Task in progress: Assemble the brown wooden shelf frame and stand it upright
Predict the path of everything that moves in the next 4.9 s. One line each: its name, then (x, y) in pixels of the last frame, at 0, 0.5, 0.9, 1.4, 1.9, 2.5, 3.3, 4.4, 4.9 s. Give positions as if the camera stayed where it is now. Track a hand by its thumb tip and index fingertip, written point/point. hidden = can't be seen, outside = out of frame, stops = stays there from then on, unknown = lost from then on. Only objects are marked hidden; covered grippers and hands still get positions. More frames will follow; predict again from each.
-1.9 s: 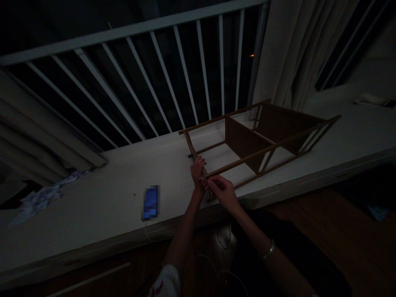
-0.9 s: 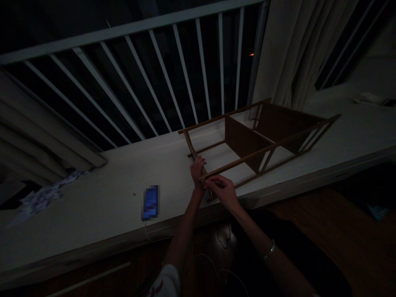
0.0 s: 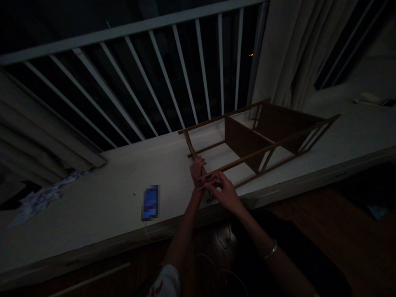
small metal hex key: (202, 187) (204, 189) (206, 187) (209, 187) (210, 188) (210, 187) (211, 184) stops
right hand: (207, 185)/(211, 181) (209, 186)/(210, 185) (210, 187)/(209, 185) (212, 187)/(210, 184) (211, 186)/(212, 183) (211, 186)/(213, 186) (213, 185)/(216, 181) (214, 182)/(227, 171) (213, 183)/(216, 185)

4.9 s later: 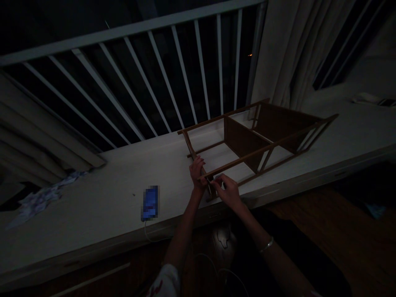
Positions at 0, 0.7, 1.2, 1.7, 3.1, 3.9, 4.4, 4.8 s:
small metal hex key: (212, 181) (210, 182) (207, 182) (205, 181) (200, 184) (198, 188) (200, 189) (204, 189)
right hand: (212, 183)/(215, 185) (212, 183)/(212, 175) (212, 185)/(205, 178) (213, 186)/(204, 179) (209, 190)/(202, 183) (204, 191)/(202, 186) (203, 190)/(203, 189) (205, 190)/(204, 184)

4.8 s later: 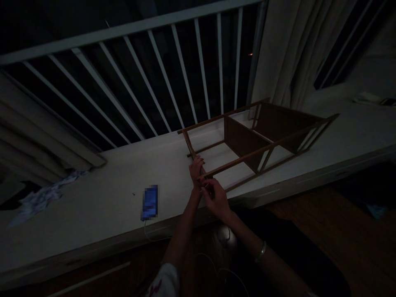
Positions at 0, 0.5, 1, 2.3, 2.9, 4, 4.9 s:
small metal hex key: (203, 189) (203, 188) (206, 188) (211, 184) (213, 181) (214, 179) (209, 180)
right hand: (204, 190)/(204, 183) (206, 190)/(205, 182) (207, 189)/(205, 183) (215, 185)/(213, 182) (216, 180)/(219, 174) (214, 180)/(214, 176) (211, 183)/(206, 176)

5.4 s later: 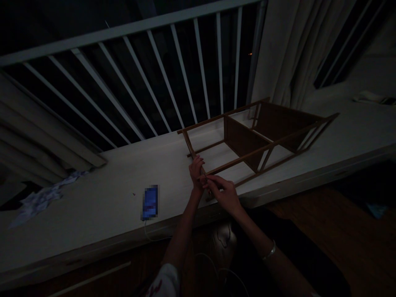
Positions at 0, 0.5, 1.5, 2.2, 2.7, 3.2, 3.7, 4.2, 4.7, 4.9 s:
small metal hex key: (205, 180) (203, 181) (199, 187) (205, 186) (207, 186) (209, 184) (210, 185) (212, 183) stops
left hand: (203, 178)/(206, 164) (203, 170)/(205, 164) (202, 178)/(206, 164) (202, 175)/(206, 164) (202, 179)/(206, 164) stops
right hand: (209, 182)/(205, 177) (208, 186)/(202, 179) (203, 188)/(203, 184) (208, 187)/(204, 184) (210, 187)/(208, 186) (211, 185)/(213, 183) (211, 185)/(216, 182) (212, 184)/(218, 177) (212, 183)/(220, 170) (211, 183)/(220, 167)

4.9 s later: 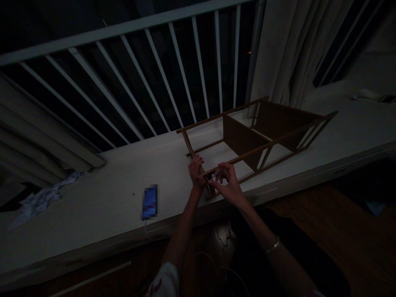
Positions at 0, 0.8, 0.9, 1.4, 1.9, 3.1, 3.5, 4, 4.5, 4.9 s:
small metal hex key: (212, 180) (208, 178) (207, 178) (204, 177) (200, 180) (197, 184) (196, 185) (196, 187) (199, 187) (204, 187)
left hand: (201, 178)/(205, 163) (202, 178)/(205, 163) (202, 178)/(205, 163) (204, 176)/(205, 163) (202, 167)/(205, 163) (202, 173)/(205, 163) (202, 172)/(205, 163) (201, 178)/(204, 163) (202, 172)/(205, 164) (201, 176)/(205, 164)
right hand: (211, 182)/(219, 166) (210, 181)/(210, 174) (210, 182)/(208, 175) (210, 183)/(203, 176) (210, 186)/(201, 180) (204, 187)/(200, 183) (203, 187)/(200, 183) (203, 185)/(202, 183) (204, 186)/(204, 181) (207, 187)/(207, 183)

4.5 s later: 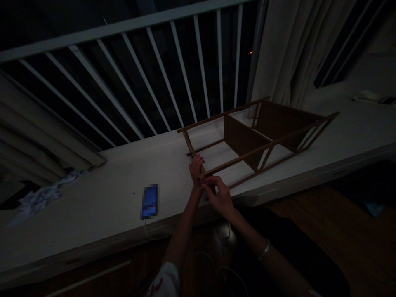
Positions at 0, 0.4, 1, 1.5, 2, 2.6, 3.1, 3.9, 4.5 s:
small metal hex key: (200, 187) (205, 187) (209, 186) (213, 182) (213, 182) (213, 181) (210, 186) (206, 184) (203, 183)
right hand: (206, 186)/(206, 181) (208, 187)/(208, 183) (210, 186)/(208, 184) (214, 183)/(214, 182) (215, 183)/(214, 181) (215, 183)/(215, 180) (213, 185)/(212, 184) (208, 186)/(209, 180) (209, 188)/(202, 186)

